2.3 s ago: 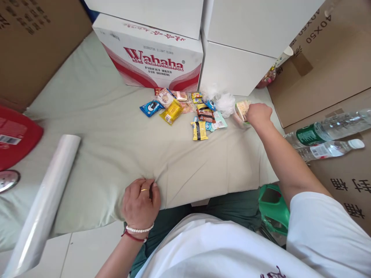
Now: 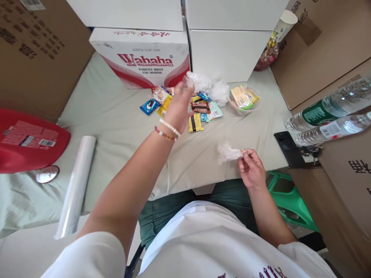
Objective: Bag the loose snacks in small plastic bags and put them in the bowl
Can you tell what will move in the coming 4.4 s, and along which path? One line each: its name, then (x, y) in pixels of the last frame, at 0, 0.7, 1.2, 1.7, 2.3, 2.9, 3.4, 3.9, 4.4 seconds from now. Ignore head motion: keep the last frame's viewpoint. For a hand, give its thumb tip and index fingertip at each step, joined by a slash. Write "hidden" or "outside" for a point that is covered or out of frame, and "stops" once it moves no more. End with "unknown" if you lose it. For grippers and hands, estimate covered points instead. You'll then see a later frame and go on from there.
clear plastic bag: (229, 152) (206, 157) (205, 171) (197, 184) (191, 170) (188, 157) (196, 160) (186, 161) (186, 161)
right hand: (243, 153)/(244, 154) (233, 159)/(225, 158) (215, 156)/(214, 159) (222, 158)/(221, 160) (206, 160)/(209, 151) (219, 145)/(220, 147) (223, 145)/(224, 148) (230, 140)/(232, 141) (199, 111)/(197, 104)

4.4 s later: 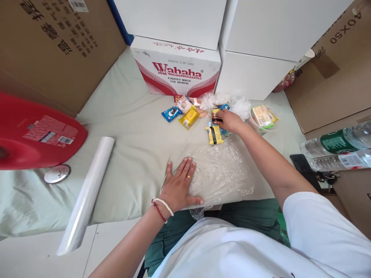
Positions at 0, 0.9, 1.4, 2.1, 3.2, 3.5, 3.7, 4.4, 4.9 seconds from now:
clear plastic bag: (220, 175) (220, 175) (220, 175) (220, 175) (225, 183) (228, 183) (224, 180) (219, 169) (214, 169)
brown and yellow snack packets: (216, 125) (226, 141) (238, 176) (221, 167) (217, 171) stops
left hand: (204, 198)/(196, 165) (202, 197)/(197, 164) (201, 195)/(195, 162) (201, 196)/(195, 162) (181, 203)/(197, 188) (194, 204)/(196, 189) (193, 183)/(194, 185) (190, 170)/(188, 174) (189, 169)/(184, 165)
right hand: (220, 124)/(218, 116) (227, 150)/(221, 131) (242, 180)/(229, 158) (226, 173)/(217, 160) (238, 197)/(231, 189) (245, 188)/(237, 190) (238, 170)/(232, 170) (238, 156)/(235, 156) (210, 150)/(206, 144)

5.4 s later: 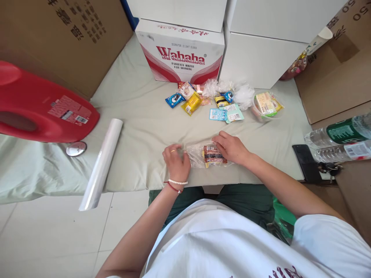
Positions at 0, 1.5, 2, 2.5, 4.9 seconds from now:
clear plastic bag: (206, 155) (204, 156) (219, 153) (217, 153) (278, 100)
brown and yellow snack packets: (214, 154) (206, 156) (217, 153) (215, 152) (278, 100)
left hand: (184, 153)/(184, 149) (196, 154)/(190, 157) (220, 163)/(224, 155) (212, 167)/(220, 154) (176, 171)/(181, 166)
right hand: (215, 143)/(211, 142) (213, 163)/(202, 160) (222, 176)/(213, 166) (233, 157)/(232, 157) (288, 73)/(284, 79)

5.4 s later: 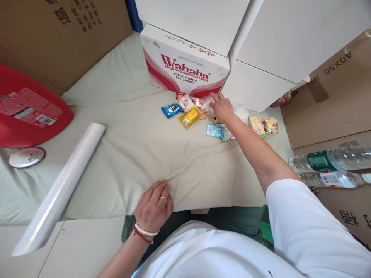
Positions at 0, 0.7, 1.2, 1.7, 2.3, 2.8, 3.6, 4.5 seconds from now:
clear plastic bag: (209, 104) (215, 186) (220, 185) (219, 178) (215, 186) (215, 173) (211, 174) (212, 175)
left hand: (166, 193)/(173, 187) (217, 189)/(214, 176) (204, 176)/(195, 175) (193, 168)/(193, 169) (181, 182)/(188, 184) (189, 190)/(189, 169) (182, 177)/(200, 170) (184, 170)/(189, 159)
right hand: (211, 107)/(208, 105) (223, 180)/(220, 180) (243, 178)/(239, 175) (248, 176)/(245, 175) (248, 173)/(245, 173) (252, 158)/(250, 156) (224, 200)/(211, 198) (185, 204)/(178, 194)

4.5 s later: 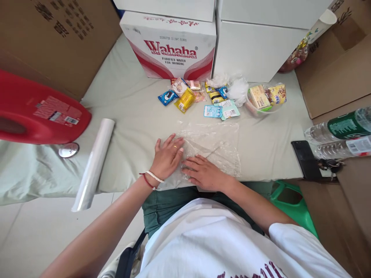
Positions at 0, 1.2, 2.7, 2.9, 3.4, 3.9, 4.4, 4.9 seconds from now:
clear plastic bag: (209, 151) (209, 151) (209, 151) (209, 151) (208, 155) (207, 144) (206, 147) (201, 150)
golden yellow snack packet: (185, 100) (190, 98) (205, 152) (207, 153) (210, 152) (210, 152) (210, 152) (203, 150)
left hand: (182, 150)/(187, 141) (193, 158)/(188, 139) (187, 157)/(186, 140) (184, 158)/(189, 146) (184, 180)/(186, 166) (182, 150)/(183, 156) (184, 144)/(176, 135) (176, 143)/(177, 142)
right hand: (188, 180)/(181, 172) (194, 104)/(194, 95) (213, 157)/(204, 147) (211, 164)/(207, 146) (231, 176)/(226, 175) (229, 147)/(235, 155) (209, 132)/(206, 122) (208, 161)/(196, 157)

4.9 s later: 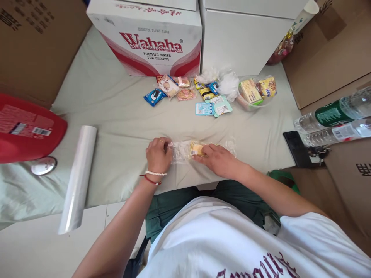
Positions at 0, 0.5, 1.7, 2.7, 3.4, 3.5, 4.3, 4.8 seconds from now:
clear plastic bag: (196, 150) (209, 150) (199, 140) (248, 96) (253, 94) stops
golden yellow snack packet: (198, 150) (205, 150) (199, 140) (249, 96) (253, 94) stops
clear plastic bag: (208, 76) (208, 76) (208, 76) (208, 76) (208, 76) (208, 76) (208, 160) (219, 158)
left hand: (170, 145)/(170, 144) (202, 153)/(204, 148) (171, 173)/(174, 165) (170, 174)/(175, 166) (171, 175)/(175, 165) (171, 175)/(175, 166) (211, 164)/(209, 154) (219, 163)/(216, 163)
right hand: (205, 161)/(192, 158) (208, 166)/(200, 163) (206, 143)/(199, 136) (257, 87)/(254, 87) (223, 73)/(222, 73) (208, 72)/(208, 73) (210, 155)/(211, 155) (219, 156)/(222, 155)

